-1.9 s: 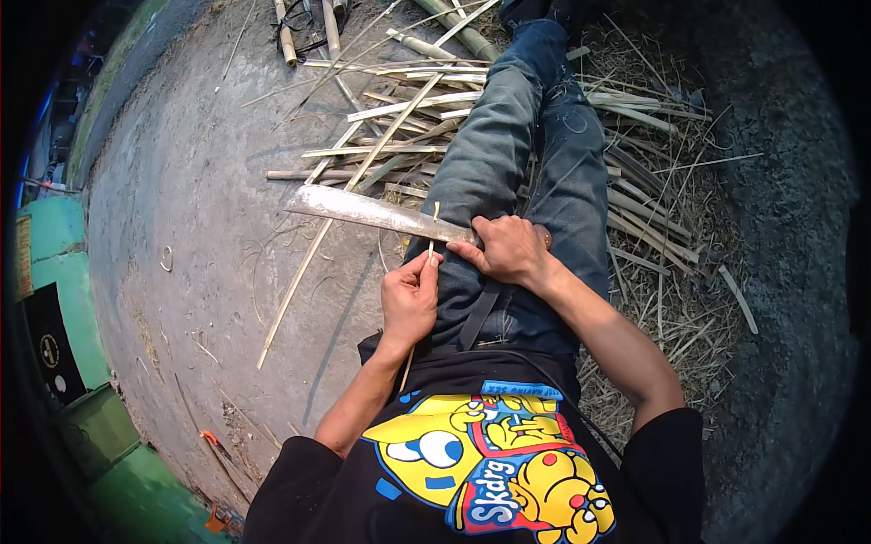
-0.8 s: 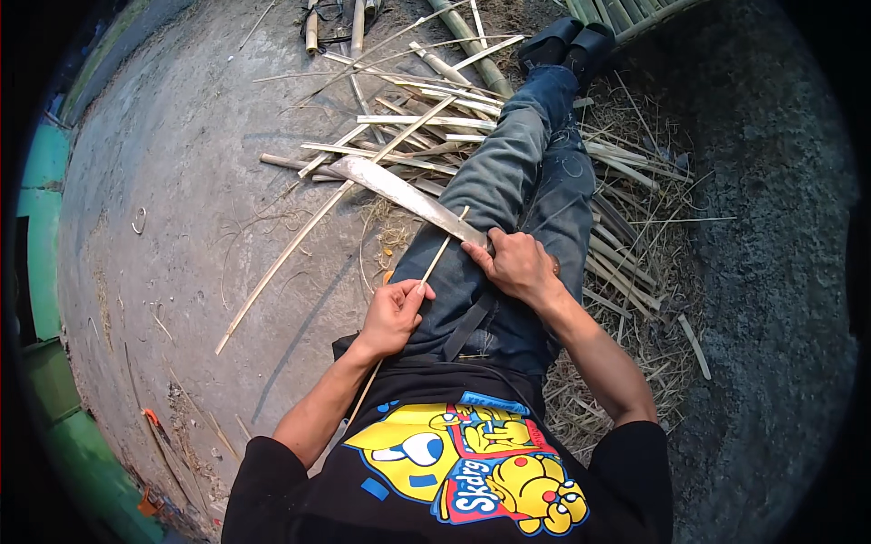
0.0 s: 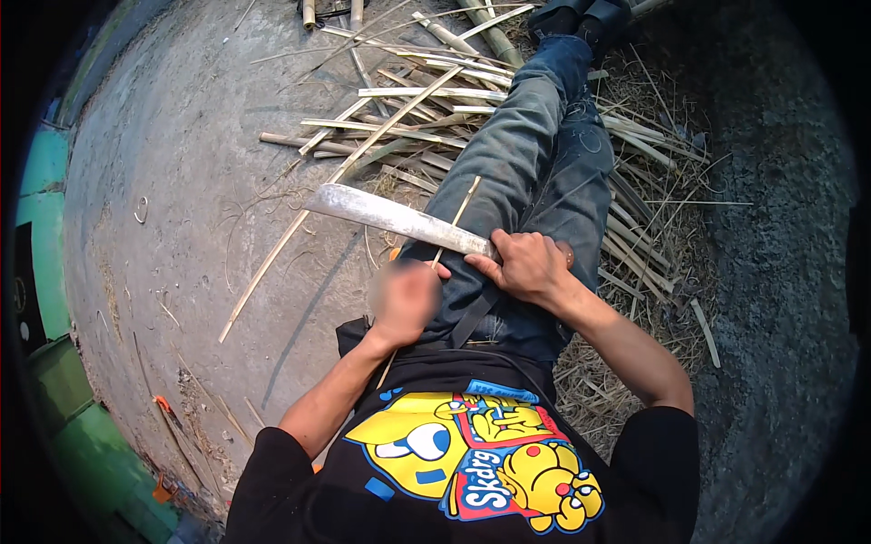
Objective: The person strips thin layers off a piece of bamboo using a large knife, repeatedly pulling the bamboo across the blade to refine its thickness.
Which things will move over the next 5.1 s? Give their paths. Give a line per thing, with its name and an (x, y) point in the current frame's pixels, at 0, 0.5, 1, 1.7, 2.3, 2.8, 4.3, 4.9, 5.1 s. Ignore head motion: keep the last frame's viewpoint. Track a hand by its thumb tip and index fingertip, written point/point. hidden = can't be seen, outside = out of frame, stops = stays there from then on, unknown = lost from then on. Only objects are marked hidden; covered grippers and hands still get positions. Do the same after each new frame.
machete with brown wooden handle: (435, 231) (434, 213) (457, 177) (389, 139) (448, 180) (466, 164) (491, 71) (558, 18) (505, 49)
thin bamboo strip: (429, 276) (427, 275) (420, 279) (338, 266) (403, 291) (408, 291) (479, 206) (463, 197) (449, 211)
left hand: (438, 262)/(448, 269) (432, 262)/(447, 267) (437, 252)/(441, 265) (360, 211)/(375, 223) (451, 219)/(459, 243) (443, 230)/(448, 252) (472, 210)/(483, 230) (436, 210)/(461, 230) (448, 150)/(481, 165)
right hand: (484, 233)/(522, 228) (470, 244)/(509, 239) (494, 220)/(529, 224) (438, 189)/(453, 162) (496, 218)/(528, 230) (495, 205)/(530, 214) (546, 126)/(586, 145) (492, 121)/(522, 125) (480, 144)/(505, 149)

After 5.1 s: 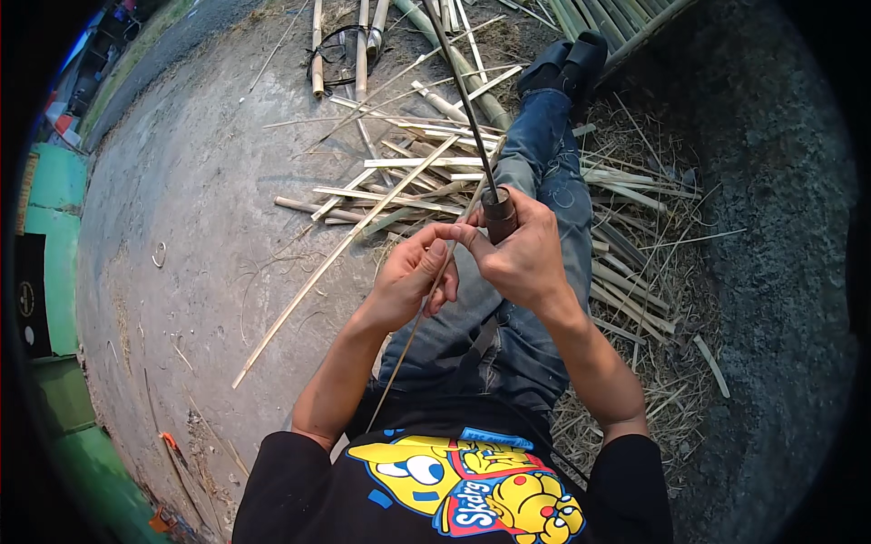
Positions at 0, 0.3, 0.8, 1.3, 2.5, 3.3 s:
machete with brown wooden handle: (476, 133) (410, 175) (454, 242) (446, 226) (428, 269) (447, 232)
thin bamboo strip: (438, 279) (429, 270) (425, 302) (409, 335) (425, 333) (419, 339)
left hand: (434, 227)/(465, 237) (436, 238)/(444, 266) (456, 259)/(455, 280) (442, 270)/(440, 292) (445, 286)/(444, 309) (441, 289)/(438, 313)
right hand: (460, 220)/(482, 223) (456, 250)/(498, 253) (490, 282)/(522, 283) (471, 258)/(504, 263) (469, 281)/(503, 278) (473, 267)/(503, 274)

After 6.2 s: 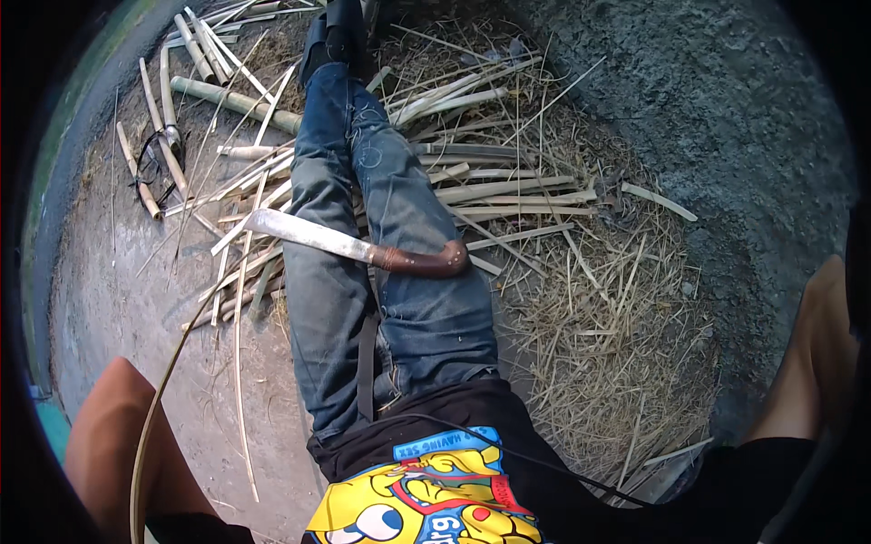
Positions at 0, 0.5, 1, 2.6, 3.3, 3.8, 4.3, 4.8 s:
machete with brown wooden handle: (351, 248) (351, 248) (316, 211) (164, 285) (136, 181) (263, 42) (414, 122) (534, 176)
thin bamboo strip: hidden hidden (77, 385) (104, 376) (74, 239) (183, 39) (383, 109) (424, 75)
small orange plastic stool: hidden hidden hidden (439, 394) (410, 322) (454, 288) (475, 260) (475, 260)

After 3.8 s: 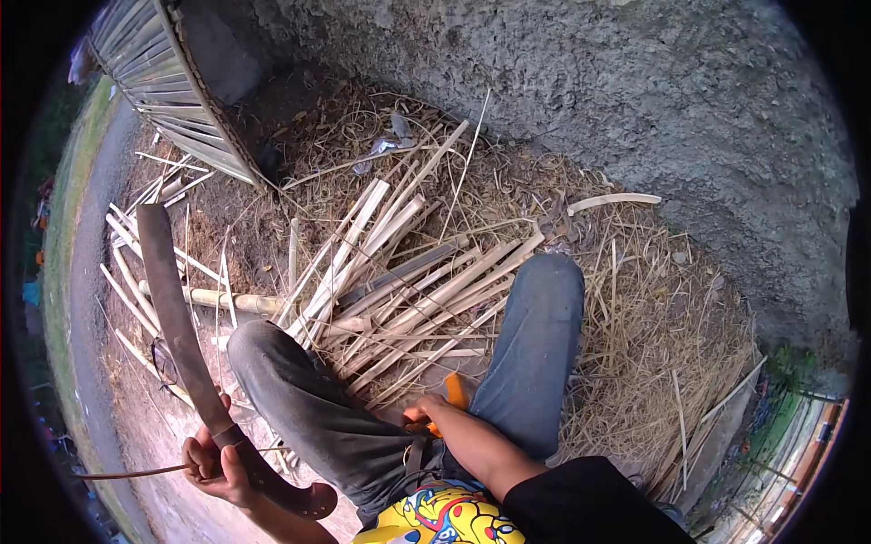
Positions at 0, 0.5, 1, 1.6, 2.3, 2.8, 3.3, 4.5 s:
machete with brown wooden handle: (201, 388) (331, 411) (447, 349) (392, 330) (359, 382) (358, 348) (360, 364) (533, 152)
thin bamboo strip: (184, 466) (304, 453) (306, 405) (350, 404) (363, 369) (357, 387) (355, 387) (423, 285)
left hand: (225, 442)/(209, 450) (347, 440)/(326, 470) (308, 416)/(327, 410) (348, 413)/(363, 419) (351, 396)/(363, 412) (355, 393)/(369, 411) (355, 390)/(369, 408) (446, 241)/(459, 257)
right hand: (404, 422)/(409, 415) (373, 387)/(338, 408) (437, 380)/(439, 373) (431, 409)/(434, 392) (383, 418)/(408, 381) (381, 380)/(422, 349) (378, 389)/(418, 354) (503, 160)/(498, 180)

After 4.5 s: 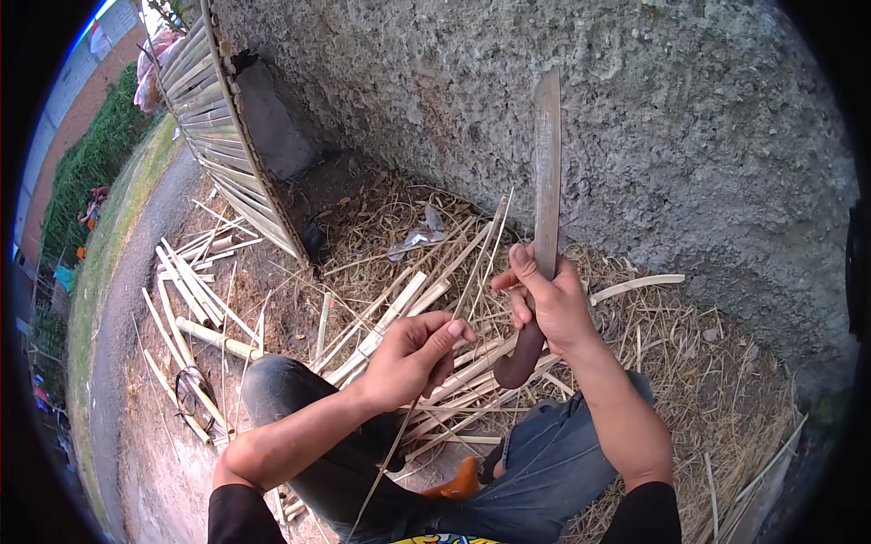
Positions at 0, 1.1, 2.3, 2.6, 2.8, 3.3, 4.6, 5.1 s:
machete with brown wooden handle: (546, 238) (511, 231) (476, 286) (447, 302) (511, 259) (513, 256) (554, 245) (643, 214)
thin bamboo strip: (433, 356) (402, 358) (424, 353) (426, 366) (424, 367) (422, 369) (433, 376) (430, 383)
left hand: (457, 318)/(472, 335) (427, 301)/(451, 316) (439, 336)/(451, 355) (443, 338)/(449, 361) (447, 344)/(449, 365) (444, 345)/(447, 348) (455, 369)/(456, 354) (426, 393)/(429, 385)
right hand: (514, 246)/(514, 266) (518, 260)/(502, 272) (492, 308)/(499, 342) (471, 330)/(485, 364) (519, 277)/(517, 318) (520, 271)/(520, 310) (530, 266)/(528, 260) (615, 213)/(615, 207)

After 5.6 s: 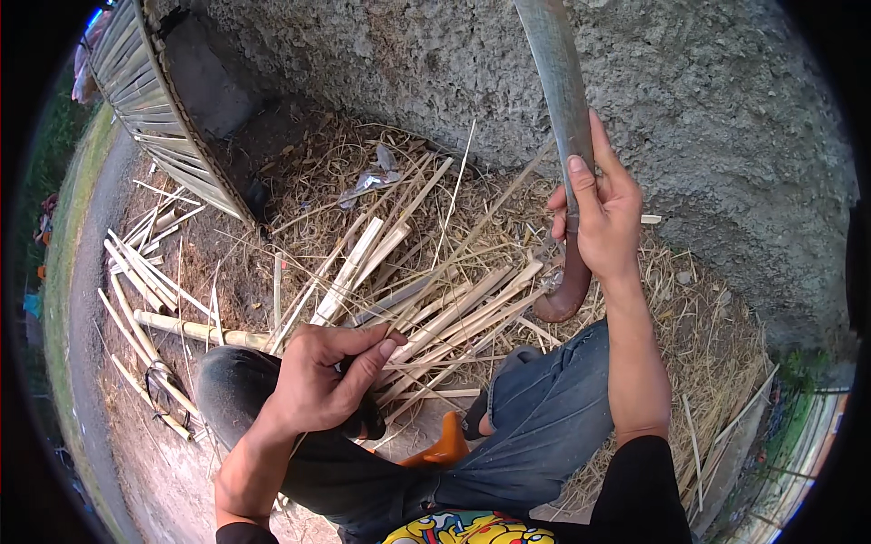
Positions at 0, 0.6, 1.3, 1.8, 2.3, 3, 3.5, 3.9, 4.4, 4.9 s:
machete with brown wooden handle: (574, 147) (565, 156) (511, 182) (537, 163) (475, 198) (519, 175) (431, 251) (558, 168) (544, 158) (473, 189)
thin bamboo strip: (395, 330) (399, 331) (391, 326) (385, 322) (385, 309) (389, 315) (389, 306) (396, 323) (383, 311) (380, 294)
left hand: (388, 341)/(400, 340) (396, 341)/(405, 341) (393, 338)/(401, 337) (384, 330)/(392, 334) (382, 318)/(392, 332) (393, 321)/(404, 340) (385, 316)/(404, 337) (390, 336)/(408, 354) (374, 315)/(396, 346) (363, 300)/(381, 332)
right hand: (573, 156)/(584, 113) (563, 165)/(572, 120) (519, 204)/(523, 153) (535, 177)/(542, 134) (489, 225)/(483, 175) (515, 199)/(512, 154) (467, 285)/(450, 229) (560, 177)/(561, 139) (539, 176)/(537, 134) (498, 232)/(494, 173)

